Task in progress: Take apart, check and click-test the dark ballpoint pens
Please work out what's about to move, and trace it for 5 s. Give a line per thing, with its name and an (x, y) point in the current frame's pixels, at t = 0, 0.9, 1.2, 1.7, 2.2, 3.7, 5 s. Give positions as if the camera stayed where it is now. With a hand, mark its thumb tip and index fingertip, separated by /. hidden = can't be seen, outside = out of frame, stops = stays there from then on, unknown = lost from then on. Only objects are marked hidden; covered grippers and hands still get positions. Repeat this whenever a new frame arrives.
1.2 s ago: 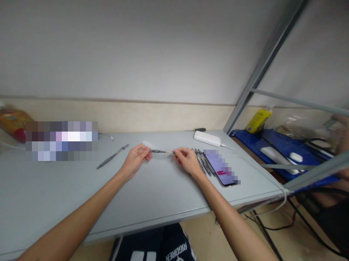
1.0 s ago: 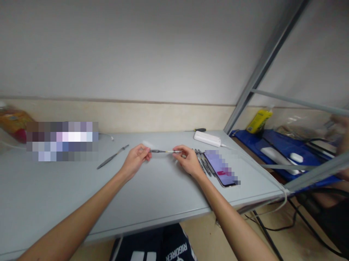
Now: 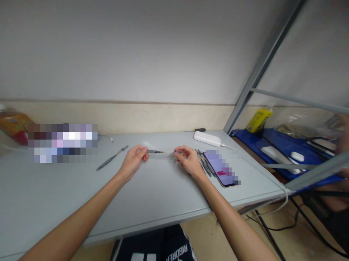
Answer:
right hand: (175, 153)/(174, 151) (183, 148)/(183, 147) (181, 149)/(181, 148) (183, 148)/(183, 147) (182, 148)/(182, 147) (175, 151)/(178, 163) (175, 152)/(175, 162)

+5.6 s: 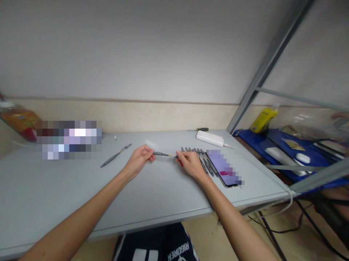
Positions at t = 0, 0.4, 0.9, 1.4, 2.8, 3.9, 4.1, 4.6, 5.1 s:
dark ballpoint pen: (169, 155) (169, 155) (170, 156) (170, 155) (170, 157) (175, 150) (183, 152) (187, 146) (185, 147)
left hand: (155, 151)/(151, 154) (156, 151)/(151, 155) (157, 152)/(151, 155) (157, 153)/(153, 155) (159, 152)/(155, 156) (160, 156)/(157, 156) (161, 158)/(159, 159) (155, 155)/(154, 158) (154, 155)/(153, 158)
right hand: (176, 153)/(176, 162) (175, 154)/(177, 162) (177, 152)/(182, 165) (179, 151)/(184, 164) (170, 159)/(173, 159) (181, 145)/(180, 146) (192, 132)/(188, 137) (191, 124)/(193, 134) (188, 124)/(192, 133)

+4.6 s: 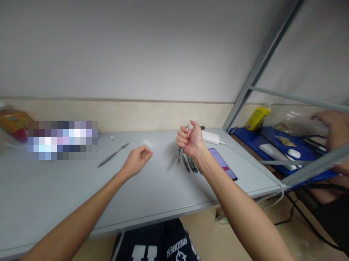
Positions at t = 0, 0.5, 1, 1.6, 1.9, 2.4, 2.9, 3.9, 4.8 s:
dark ballpoint pen: (183, 144) (182, 144) (181, 143) (179, 143) (179, 145) (173, 150) (178, 152) hidden (180, 155)
dark ballpoint pen: (113, 155) (113, 155) (113, 155) (113, 155) (113, 155) (113, 155) (113, 155) (110, 157) (158, 156)
left hand: (152, 154)/(151, 156) (151, 154)/(150, 157) (151, 155)/(150, 158) (152, 155)/(151, 158) (152, 155)/(151, 158) (152, 155)/(151, 158) (151, 155)/(151, 158) (133, 150)/(130, 143) (159, 160)/(166, 156)
right hand: (187, 123)/(190, 132) (185, 122)/(188, 131) (184, 122)/(187, 131) (184, 121)/(186, 131) (183, 122)/(185, 131) (172, 136)/(168, 136) (174, 148)/(174, 145) (170, 150)/(170, 147) (160, 157)/(159, 158)

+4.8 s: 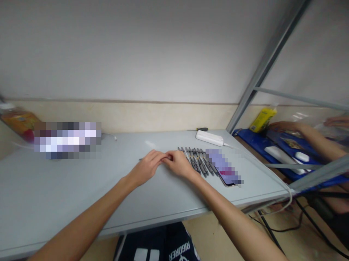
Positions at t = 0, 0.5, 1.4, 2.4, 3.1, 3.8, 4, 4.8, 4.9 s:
dark ballpoint pen: (161, 158) (167, 152) (163, 167) (162, 161) (163, 161) (167, 156) (168, 153) stops
left hand: (163, 162)/(169, 157) (153, 154)/(156, 150) (157, 166)/(158, 167) (161, 163)/(160, 162) (162, 160)/(157, 170) (157, 152)/(156, 153) (155, 151)/(154, 152) (153, 148)/(149, 151) (153, 148)/(149, 151)
right hand: (163, 158)/(162, 160) (174, 151)/(174, 155) (163, 170)/(167, 172) (168, 162)/(167, 162) (170, 160)/(168, 161) (172, 159)/(172, 156) (172, 154)/(174, 161) (171, 151)/(172, 157) (172, 150)/(172, 159)

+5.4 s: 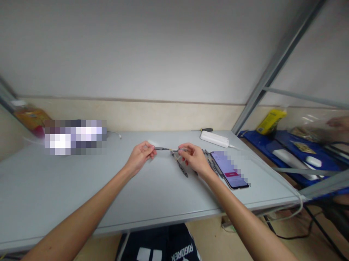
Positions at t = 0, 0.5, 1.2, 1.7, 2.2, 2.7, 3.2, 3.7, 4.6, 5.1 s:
right hand: (178, 151)/(178, 149) (181, 150)/(181, 145) (188, 148)/(188, 145) (189, 148)/(188, 145) (178, 152)/(178, 147) (181, 149)/(182, 164) (181, 152)/(181, 159) (181, 153)/(180, 161) (179, 159)/(177, 158) (177, 160)/(176, 154)

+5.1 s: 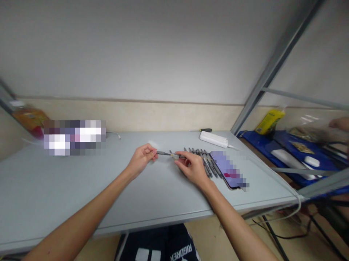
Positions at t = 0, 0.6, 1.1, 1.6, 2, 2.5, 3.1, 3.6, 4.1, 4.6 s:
dark ballpoint pen: (171, 154) (172, 157) (174, 155) (187, 148) (192, 148) (190, 147) (189, 148) (188, 151) stops
left hand: (159, 151)/(154, 154) (161, 153)/(154, 156) (162, 153)/(155, 157) (163, 154)/(165, 153) (159, 151)/(159, 155) (159, 153)/(158, 156) stops
right hand: (176, 160)/(175, 154) (177, 159)/(177, 163) (180, 153)/(181, 162) (198, 138)/(196, 141) (199, 125)/(198, 137) (195, 124)/(196, 137) (192, 125)/(194, 138) (190, 129)/(192, 139) (190, 130)/(193, 139) (189, 131)/(187, 139)

